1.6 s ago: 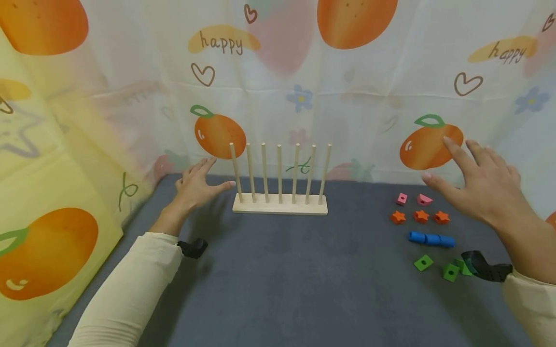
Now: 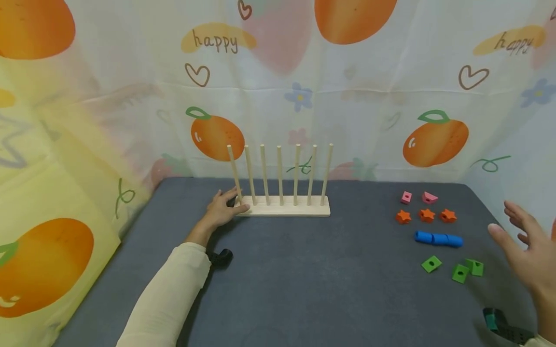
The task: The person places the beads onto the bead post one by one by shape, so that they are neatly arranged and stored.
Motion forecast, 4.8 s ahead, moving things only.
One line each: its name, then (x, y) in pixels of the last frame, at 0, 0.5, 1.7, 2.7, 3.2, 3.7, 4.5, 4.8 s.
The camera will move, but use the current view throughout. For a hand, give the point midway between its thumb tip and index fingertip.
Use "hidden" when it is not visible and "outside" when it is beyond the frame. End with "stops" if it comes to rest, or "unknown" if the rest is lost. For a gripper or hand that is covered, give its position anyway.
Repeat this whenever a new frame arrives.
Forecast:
green block bead: (475, 267) (475, 267) (479, 256) (461, 192) (405, 161) (348, 140) (265, 128) (247, 131)
right hand: (493, 211) (482, 234) (474, 252) (454, 189) (403, 160) (344, 137) (258, 126) (238, 129)

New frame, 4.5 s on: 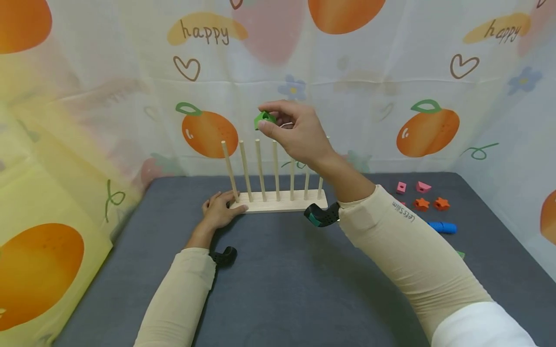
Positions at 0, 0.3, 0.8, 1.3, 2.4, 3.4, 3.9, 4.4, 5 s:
green block bead: (264, 120) (244, 125) (225, 131) (224, 138) (227, 157) (233, 186) (235, 195) (235, 201) (237, 201)
right hand: (254, 119) (233, 123) (211, 129) (210, 136) (222, 151) (227, 182) (230, 191) (233, 191) (241, 176)

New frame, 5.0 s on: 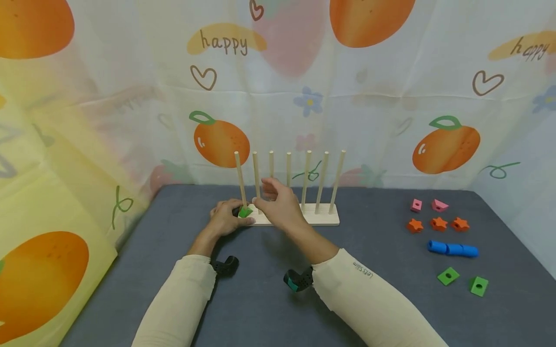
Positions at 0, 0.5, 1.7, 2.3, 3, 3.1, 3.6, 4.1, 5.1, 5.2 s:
green block bead: (479, 286) (479, 286) (479, 286) (479, 286) (479, 286) (479, 286) (480, 286) (490, 279) (477, 250) (472, 246)
right hand: (253, 187) (275, 179) (423, 188) (497, 213) (483, 258) (481, 263) (461, 275) (476, 265) (456, 243) (451, 239)

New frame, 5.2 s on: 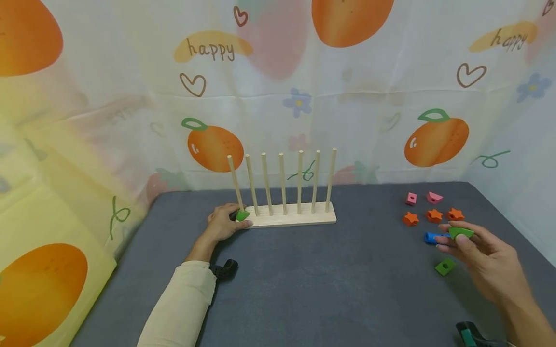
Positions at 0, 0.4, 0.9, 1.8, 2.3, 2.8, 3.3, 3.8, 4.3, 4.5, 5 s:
green block bead: (460, 233) (430, 221) (395, 208) (332, 172) (284, 156) (242, 145) (228, 148) (228, 159) (231, 170) (234, 179) (239, 199)
right hand: (445, 229) (423, 213) (389, 205) (327, 173) (282, 154) (236, 141) (219, 144) (220, 156) (226, 160) (230, 168) (234, 191)

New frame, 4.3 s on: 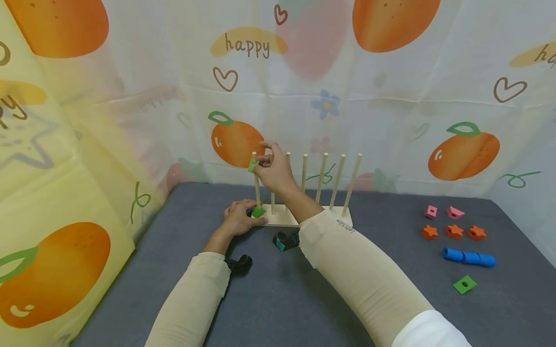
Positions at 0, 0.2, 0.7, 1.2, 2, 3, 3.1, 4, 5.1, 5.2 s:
green block bead: (254, 166) (255, 175) (257, 195) (257, 208) stops
right hand: (250, 156) (253, 164) (254, 187) (255, 193) (270, 180) (353, 191) (361, 194) (463, 236) (454, 274) (456, 272)

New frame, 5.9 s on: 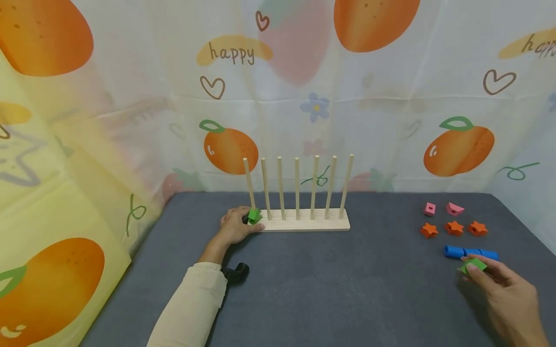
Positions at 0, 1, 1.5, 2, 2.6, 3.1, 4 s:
green block bead: (473, 267) (431, 242) (396, 216) (373, 189) (329, 162) (289, 152) (243, 148)
right hand: (460, 256) (417, 237) (385, 214) (363, 188) (321, 162) (282, 152) (235, 149)

